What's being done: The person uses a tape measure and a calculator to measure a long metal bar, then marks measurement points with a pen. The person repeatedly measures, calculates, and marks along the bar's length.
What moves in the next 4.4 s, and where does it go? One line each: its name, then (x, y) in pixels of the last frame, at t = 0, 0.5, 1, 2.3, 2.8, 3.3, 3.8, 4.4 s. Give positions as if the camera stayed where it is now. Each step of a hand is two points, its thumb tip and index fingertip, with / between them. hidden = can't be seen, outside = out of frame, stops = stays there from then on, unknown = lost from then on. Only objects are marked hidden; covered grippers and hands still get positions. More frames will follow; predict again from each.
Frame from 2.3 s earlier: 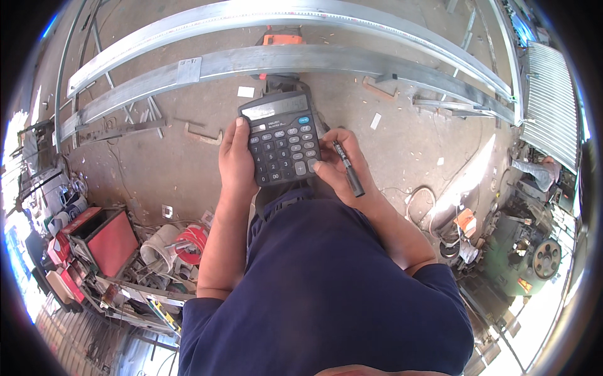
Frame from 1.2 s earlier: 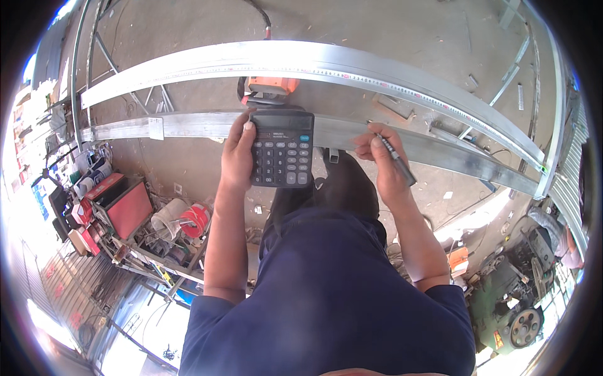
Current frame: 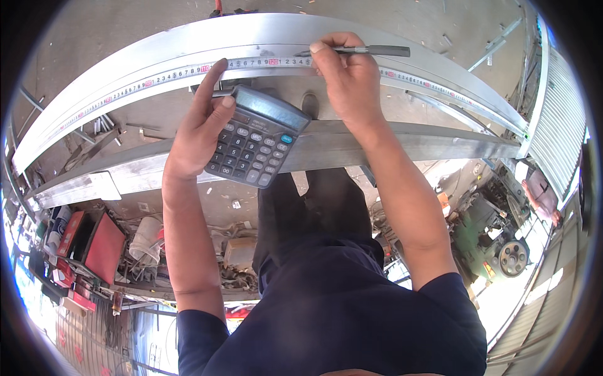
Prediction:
black marker pen: (358, 51) (355, 49) (353, 49) (351, 50) (351, 50) (350, 49) (351, 50) (371, 50)
right hand: (314, 47)/(318, 52) (309, 46)/(318, 50) (308, 48)/(316, 52) (304, 48)/(313, 52) (305, 49)/(313, 53) (304, 48)/(313, 52) (305, 48)/(314, 52) (332, 39)/(329, 41)

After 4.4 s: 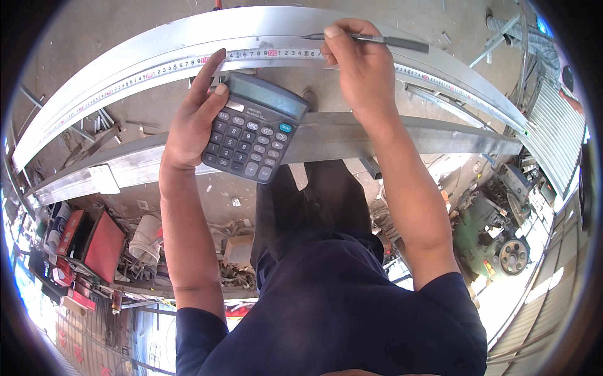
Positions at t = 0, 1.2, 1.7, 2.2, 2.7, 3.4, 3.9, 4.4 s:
dark gray calculator: (253, 127) (260, 189) (257, 196) (255, 204) (256, 209) (264, 203) (270, 188) (291, 140)
black marker pen: (369, 39) (333, 227) (335, 231) (337, 241) (337, 246) (345, 239) (363, 231) (417, 87)
left hand: (223, 84)/(224, 58) (211, 158)/(234, 147) (204, 170)/(229, 152) (200, 179)/(222, 157) (199, 184)/(222, 159) (208, 180)/(232, 157) (218, 165)/(241, 144) (271, 92)/(261, 62)
right hand: (330, 29)/(327, 31) (302, 226)/(313, 199) (306, 231)/(313, 203) (305, 241)/(317, 212) (304, 247)/(318, 219) (313, 237)/(325, 210) (336, 228)/(350, 200) (391, 72)/(374, 71)

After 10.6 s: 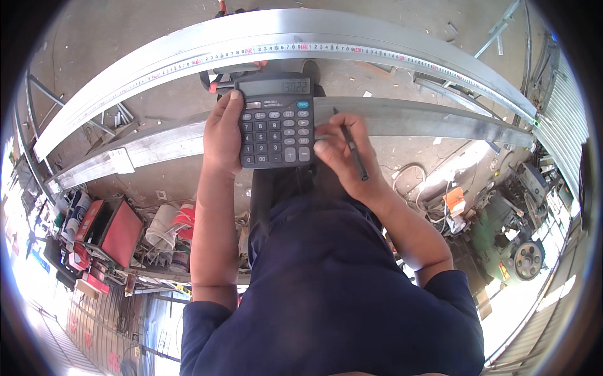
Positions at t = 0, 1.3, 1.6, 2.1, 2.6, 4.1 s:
dark gray calculator: (275, 121) (294, 113) (296, 111) stops
black marker pen: (351, 145) (402, 112) (403, 70) (391, 42) stops
left hand: (235, 93)/(254, 88) (263, 79)/(270, 73) (275, 76)/(270, 58) (277, 75)/(269, 55) (277, 71)/(271, 56) (279, 70)/(272, 56)
right hand: (320, 146)/(332, 123) (387, 95)/(374, 84) (375, 58)/(368, 58) (358, 36)/(360, 42) stops

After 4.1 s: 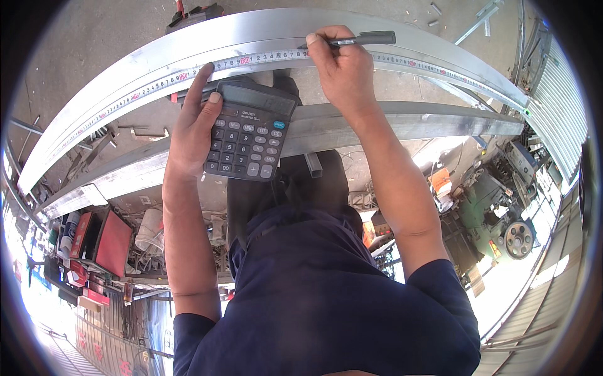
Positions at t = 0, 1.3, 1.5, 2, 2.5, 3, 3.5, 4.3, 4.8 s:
dark gray calculator: (247, 129) (251, 146) (248, 165) (245, 189) (268, 176) (271, 127) (271, 123) stops
black marker pen: (350, 41) (346, 161) (323, 200) (332, 222) (389, 198) (418, 65) (394, 50) stops
left hand: (218, 93)/(215, 71) (204, 114)/(227, 103) (197, 133)/(222, 122) (189, 167)/(215, 151) (217, 154)/(236, 134) (241, 93)/(232, 63) (237, 90)/(230, 64) (239, 89)/(235, 63) (239, 87)/(235, 62)
right hand: (307, 39)/(315, 43) (311, 155)/(325, 127) (286, 201)/(301, 170) (309, 214)/(317, 192) (374, 187)/(366, 163) (388, 56)/(380, 55) (358, 45)/(358, 46) stops

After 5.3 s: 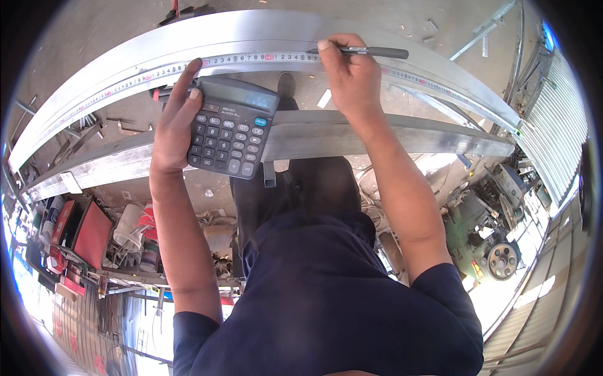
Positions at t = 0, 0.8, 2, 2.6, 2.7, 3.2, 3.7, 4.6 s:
dark gray calculator: (231, 127) (230, 127) (230, 127) (230, 127) (230, 127) (229, 124) (225, 165) (282, 182)
black marker pen: (360, 52) (360, 50) (360, 50) (361, 50) (360, 50) (385, 54) (304, 203) (400, 207)
left hand: (197, 89)/(202, 65) (196, 90)/(202, 65) (196, 90)/(202, 66) (197, 88)/(201, 64) (197, 88)/(201, 63) (197, 88)/(201, 63) (178, 136)/(200, 121) (233, 163)/(256, 146)
right hand: (321, 44)/(326, 48) (319, 44)/(325, 49) (319, 44)/(325, 49) (320, 43)/(325, 49) (320, 43)/(325, 48) (353, 38)/(344, 36) (262, 204)/(276, 175) (389, 199)/(379, 177)

